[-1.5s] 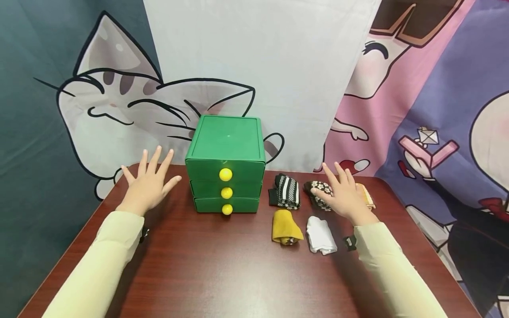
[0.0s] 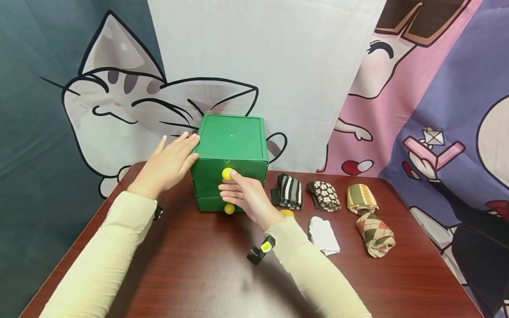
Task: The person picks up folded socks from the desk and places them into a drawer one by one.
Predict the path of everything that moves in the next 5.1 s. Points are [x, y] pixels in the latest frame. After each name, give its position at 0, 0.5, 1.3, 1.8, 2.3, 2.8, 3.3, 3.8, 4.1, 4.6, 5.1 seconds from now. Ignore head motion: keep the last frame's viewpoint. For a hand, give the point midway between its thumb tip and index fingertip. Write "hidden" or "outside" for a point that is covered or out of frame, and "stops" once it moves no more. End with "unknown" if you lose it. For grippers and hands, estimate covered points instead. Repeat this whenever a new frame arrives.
top green drawer with yellow knob: [228, 170] [229, 172] [227, 189] [226, 203] [226, 210] stops
right hand: [224, 177] [223, 181] [223, 202] [222, 219] [222, 228] [239, 233] [292, 205] [301, 186] [300, 185] [293, 192] [292, 191]

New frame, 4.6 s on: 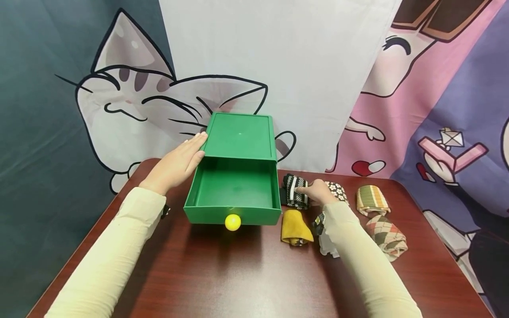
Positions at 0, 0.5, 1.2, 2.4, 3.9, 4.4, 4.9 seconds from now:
black and white striped folded socks: [295, 191] [293, 191] [299, 186] [308, 159] [225, 176] [221, 183] [215, 188]
right hand: [301, 192] [300, 191] [304, 187] [311, 155] [232, 170] [230, 181] [227, 188]

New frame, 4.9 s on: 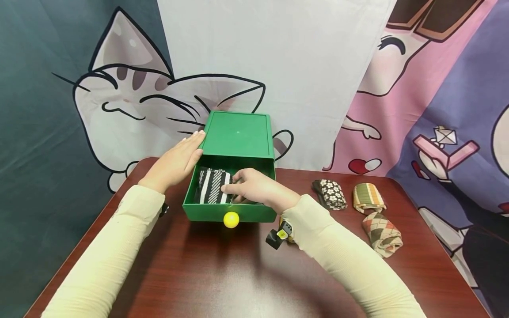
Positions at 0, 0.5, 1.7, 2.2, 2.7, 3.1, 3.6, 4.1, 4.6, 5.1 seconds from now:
mustard yellow folded socks: [289, 222] [289, 222] [289, 222] [289, 222] [290, 222] [289, 223] [289, 223] [293, 215] [298, 203] [307, 189]
right hand: [225, 186] [228, 176] [297, 193] [300, 209] [297, 220] [296, 224] [296, 225] [297, 214] [304, 201] [313, 188]

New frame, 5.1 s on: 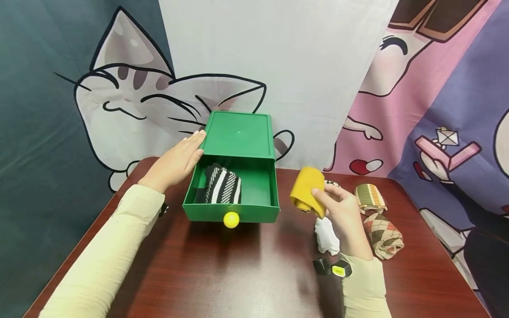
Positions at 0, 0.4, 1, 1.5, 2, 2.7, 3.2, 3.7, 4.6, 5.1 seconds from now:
mustard yellow folded socks: [308, 190] [308, 176] [273, 165] [255, 171] [246, 179] [255, 184] stops
right hand: [314, 188] [313, 172] [280, 162] [261, 167] [257, 180] [263, 169] [277, 178] [264, 218] [228, 232] [227, 223]

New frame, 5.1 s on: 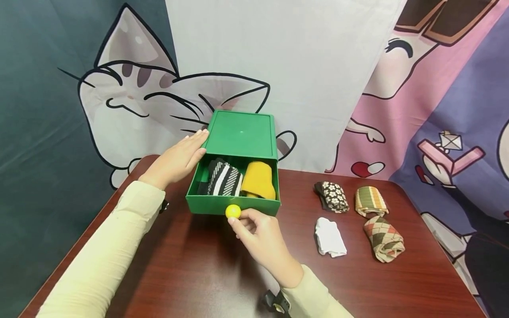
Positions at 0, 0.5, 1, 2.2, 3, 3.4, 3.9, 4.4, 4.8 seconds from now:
top green drawer with yellow knob: [233, 201] [235, 186] [237, 173] [239, 166] stops
middle green drawer with yellow knob: hidden hidden [231, 186] [231, 186] [236, 185] [237, 184] [237, 190] [235, 202] [234, 216]
right hand: [229, 223] [231, 205] [233, 189] [237, 180] [236, 194] [234, 194] [233, 200] [231, 217] [231, 233]

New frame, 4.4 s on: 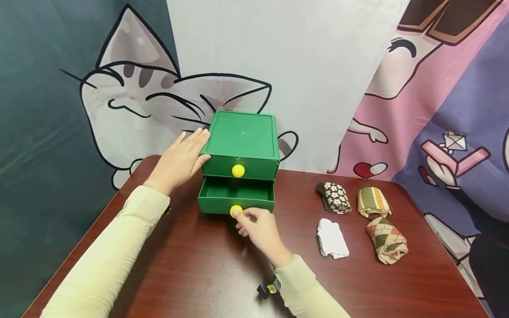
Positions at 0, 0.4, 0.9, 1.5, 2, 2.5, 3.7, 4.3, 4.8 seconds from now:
middle green drawer with yellow knob: [236, 203] [235, 217] [234, 234] stops
right hand: [232, 218] [232, 234] [230, 253] [237, 256] [281, 228] [323, 190] [341, 194] [335, 202] [330, 200]

